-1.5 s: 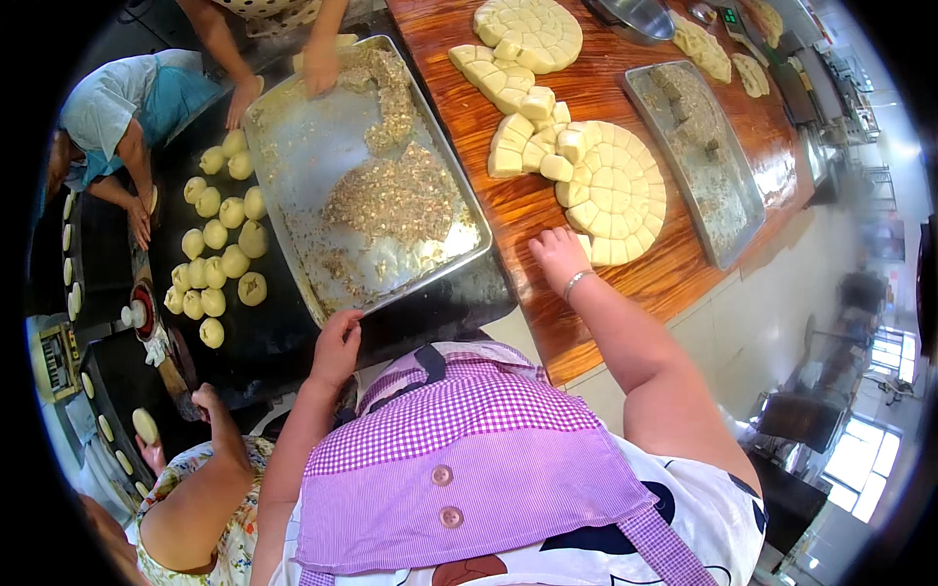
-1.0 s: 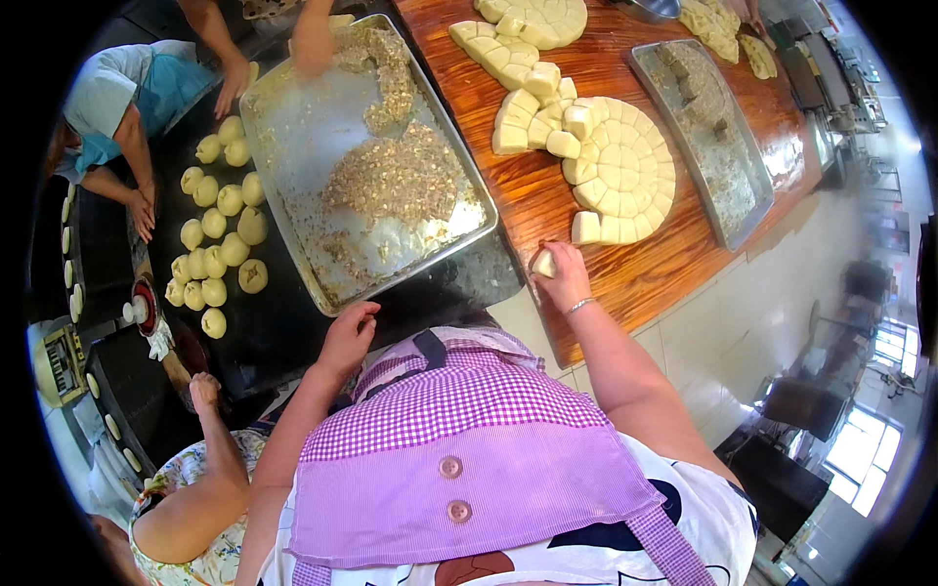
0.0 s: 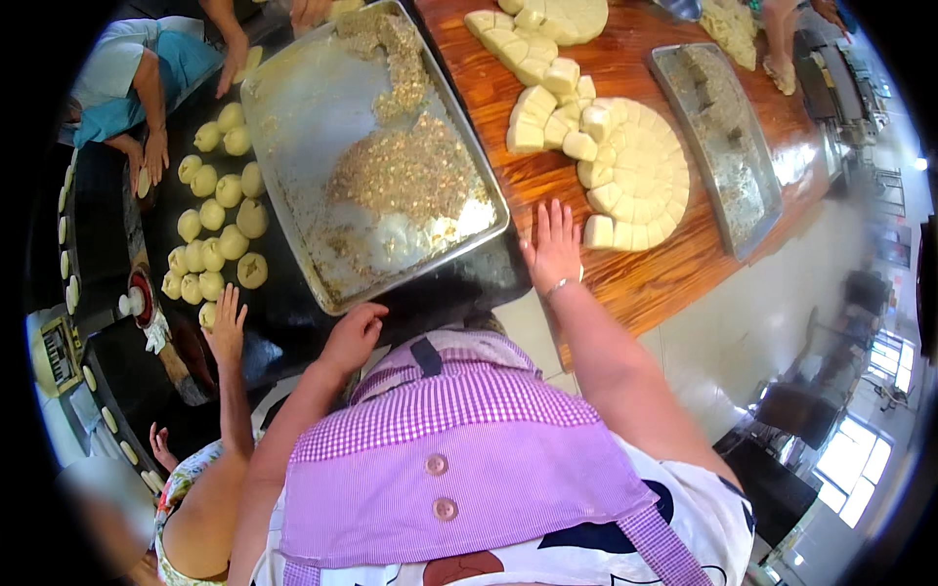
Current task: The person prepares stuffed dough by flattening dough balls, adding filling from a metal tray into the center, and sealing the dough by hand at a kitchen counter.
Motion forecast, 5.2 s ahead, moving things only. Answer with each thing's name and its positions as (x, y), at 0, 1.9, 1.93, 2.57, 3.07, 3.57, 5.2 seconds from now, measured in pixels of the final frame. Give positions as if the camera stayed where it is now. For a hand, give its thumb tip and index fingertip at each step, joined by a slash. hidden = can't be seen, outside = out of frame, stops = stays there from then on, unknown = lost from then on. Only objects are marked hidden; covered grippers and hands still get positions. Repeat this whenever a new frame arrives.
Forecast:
pale dough piece: hidden (554, 263) (560, 268) (344, 326) (340, 332) (342, 322) (351, 275)
lump of brown nut filling: hidden hidden hidden hidden (464, 216) (452, 221) (365, 285)
left hand: (378, 322)/(383, 311) (386, 324)/(389, 307) (384, 321)/(388, 305) (296, 306)/(350, 288) (300, 315)/(345, 297) (305, 304)/(340, 287) (337, 264)/(337, 247)
right hand: (523, 245)/(543, 209) (565, 267)/(572, 258) (565, 268)/(571, 258) (474, 229)/(496, 200) (464, 243)/(478, 203) (451, 240)/(459, 203) (353, 255)/(338, 241)

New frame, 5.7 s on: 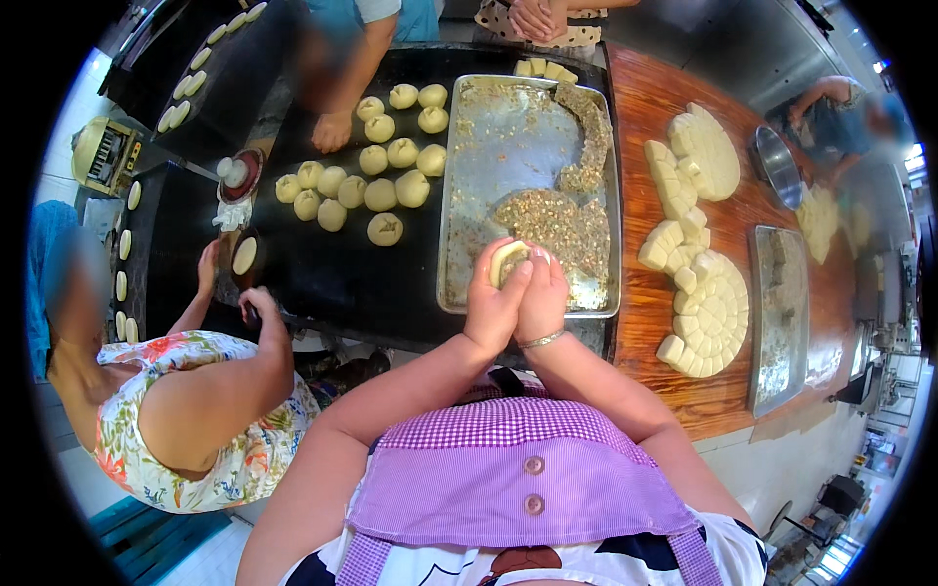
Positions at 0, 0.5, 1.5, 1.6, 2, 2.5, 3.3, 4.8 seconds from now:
pale dough piece: (509, 264) (511, 268) (507, 255) (509, 259) (514, 267) (520, 270) (513, 275) (532, 308)
left hand: (526, 265)/(511, 240) (513, 259)/(509, 240) (482, 238)/(501, 218) (486, 244)/(502, 222) (506, 255)/(512, 230) (505, 253)/(511, 233) (484, 258)/(508, 235) (551, 341)/(538, 271)
right hand: (537, 251)/(519, 245) (526, 252)/(511, 246) (542, 240)/(533, 212) (534, 249)/(533, 212) (536, 250)/(523, 229) (536, 253)/(533, 235) (515, 282)/(527, 236) (549, 266)/(515, 272)

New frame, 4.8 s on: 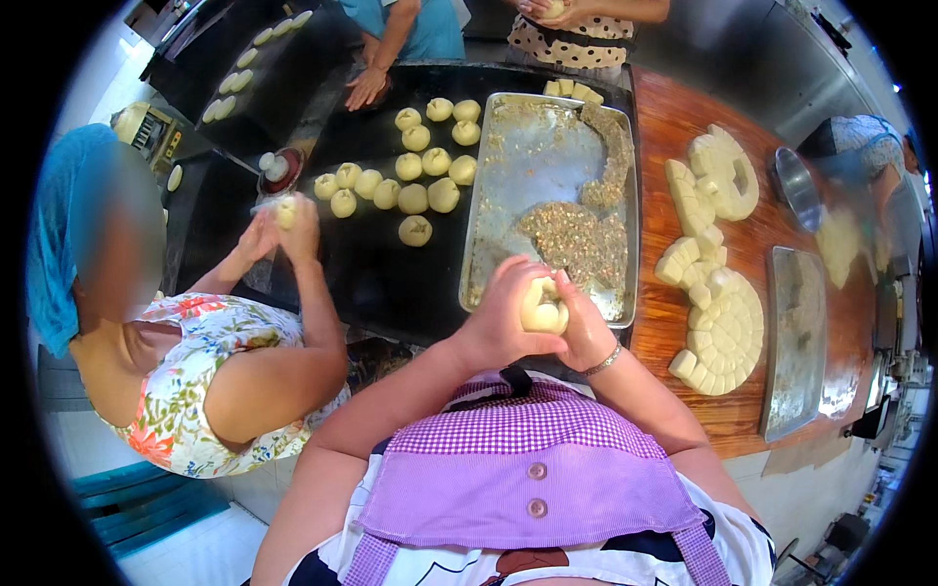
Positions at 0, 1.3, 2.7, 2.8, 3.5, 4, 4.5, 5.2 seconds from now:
pale dough piece: (544, 306) (517, 324) (518, 338) (505, 311) (363, 228) (375, 226) stops
pale dough piece: (683, 365) (683, 365) (683, 365) (683, 365) (683, 365) (682, 362) (680, 352) (652, 352)
left hand: (559, 337)/(551, 271) (541, 349)/(533, 285) (515, 331)/(522, 298) (509, 314)/(513, 278) (348, 216)/(350, 212) (428, 272)/(424, 254) (438, 300)/(443, 283) (457, 313)/(462, 304)
right hand: (561, 268)/(531, 273) (526, 296)/(500, 276) (534, 259)/(479, 271) (535, 256)/(491, 257) (603, 314)/(603, 304) (668, 357)/(674, 371) (660, 345)/(689, 357) (635, 363)/(655, 345)

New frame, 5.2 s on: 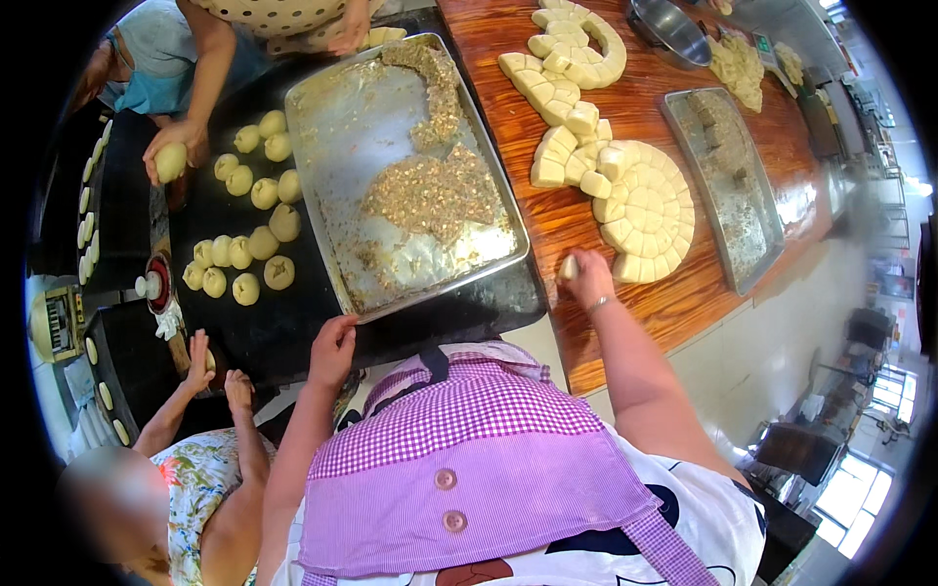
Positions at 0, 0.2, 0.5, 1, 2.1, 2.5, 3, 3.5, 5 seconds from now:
pale dough piece: (569, 268) (570, 285) (568, 287) (565, 291) (589, 287) (576, 285) (573, 278) (368, 335) (349, 310)
lump of brown nut filling: hidden hidden hidden hidden hidden hidden hidden (479, 243) (388, 287)
left hand: (351, 331)/(352, 320) (354, 343)/(355, 331) (357, 343)/(359, 332) (370, 343)/(373, 331) (390, 339)/(393, 325) (382, 334)/(386, 320) (387, 292)/(391, 281) (331, 291)/(386, 282) (358, 267)/(385, 253)
right hand: (561, 281)/(573, 254) (561, 298)/(579, 262) (548, 268)/(565, 236) (560, 260)/(578, 233) (527, 308)/(552, 268) (554, 309)/(585, 283) (550, 283)/(558, 273) (479, 260)/(487, 238) (414, 295)/(390, 263)

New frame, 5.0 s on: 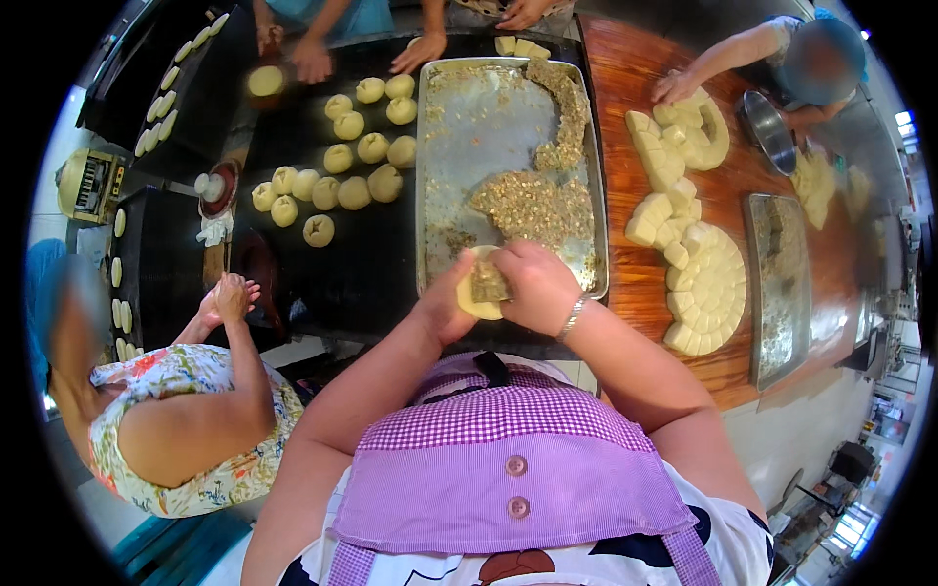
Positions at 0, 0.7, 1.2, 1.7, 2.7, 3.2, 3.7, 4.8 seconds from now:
pale dough piece: (482, 286) (472, 272) (469, 258) (468, 263) (471, 260) (464, 235) (483, 234) (499, 272)
lump of brown nut filling: (488, 280) (475, 272) (467, 256) (468, 260) (468, 257) (463, 238) (486, 231) (497, 271)
left hand: (467, 251)/(494, 249) (450, 247)/(468, 242) (482, 259)/(466, 235) (479, 255)/(470, 235) (463, 249)/(464, 219) (441, 224)/(449, 198) (431, 226)/(450, 200) (466, 248)/(488, 224)
right hand: (509, 296)/(500, 259) (490, 246)/(470, 237) (495, 242)/(476, 240) (492, 244)/(473, 235) (477, 231)/(471, 217) (491, 221)/(490, 199) (492, 220)/(487, 203) (487, 264)/(491, 230)

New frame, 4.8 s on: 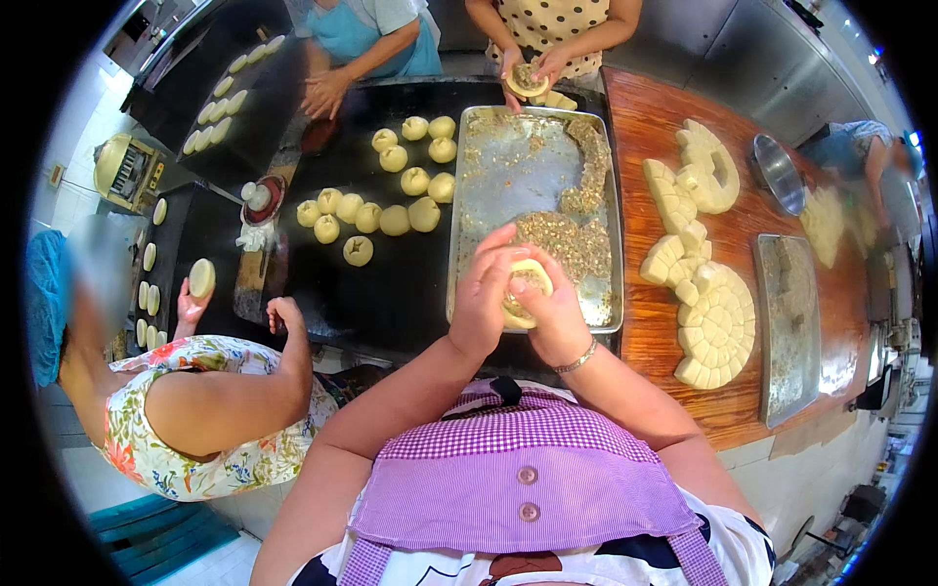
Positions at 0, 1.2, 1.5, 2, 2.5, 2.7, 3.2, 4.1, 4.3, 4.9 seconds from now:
pale dough piece: (525, 290) (510, 305) (500, 314) (514, 311) (526, 307) (516, 323) (500, 339) (498, 352) (512, 354) (501, 352)
lump of brown nut filling: (523, 289) (513, 292) (499, 312) (511, 304) (521, 295) (507, 322) (492, 338) hidden hidden hidden
left hand: (499, 266)/(518, 248) (523, 343)/(511, 264) (522, 357)/(505, 253) (540, 355)/(522, 248) (543, 349)/(533, 271) (534, 356)/(538, 282) (524, 369)/(516, 300) (487, 318)/(506, 316) (539, 363)/(521, 319) (504, 342)/(509, 328)
right hand: (516, 281)/(520, 255) (505, 295)/(501, 270) (515, 316)/(494, 273) (544, 295)/(523, 266) (525, 296)/(509, 277) (539, 292)/(504, 282) (508, 326)/(478, 294) (511, 308)/(474, 303) (511, 321)/(489, 299) (518, 276)/(458, 295)

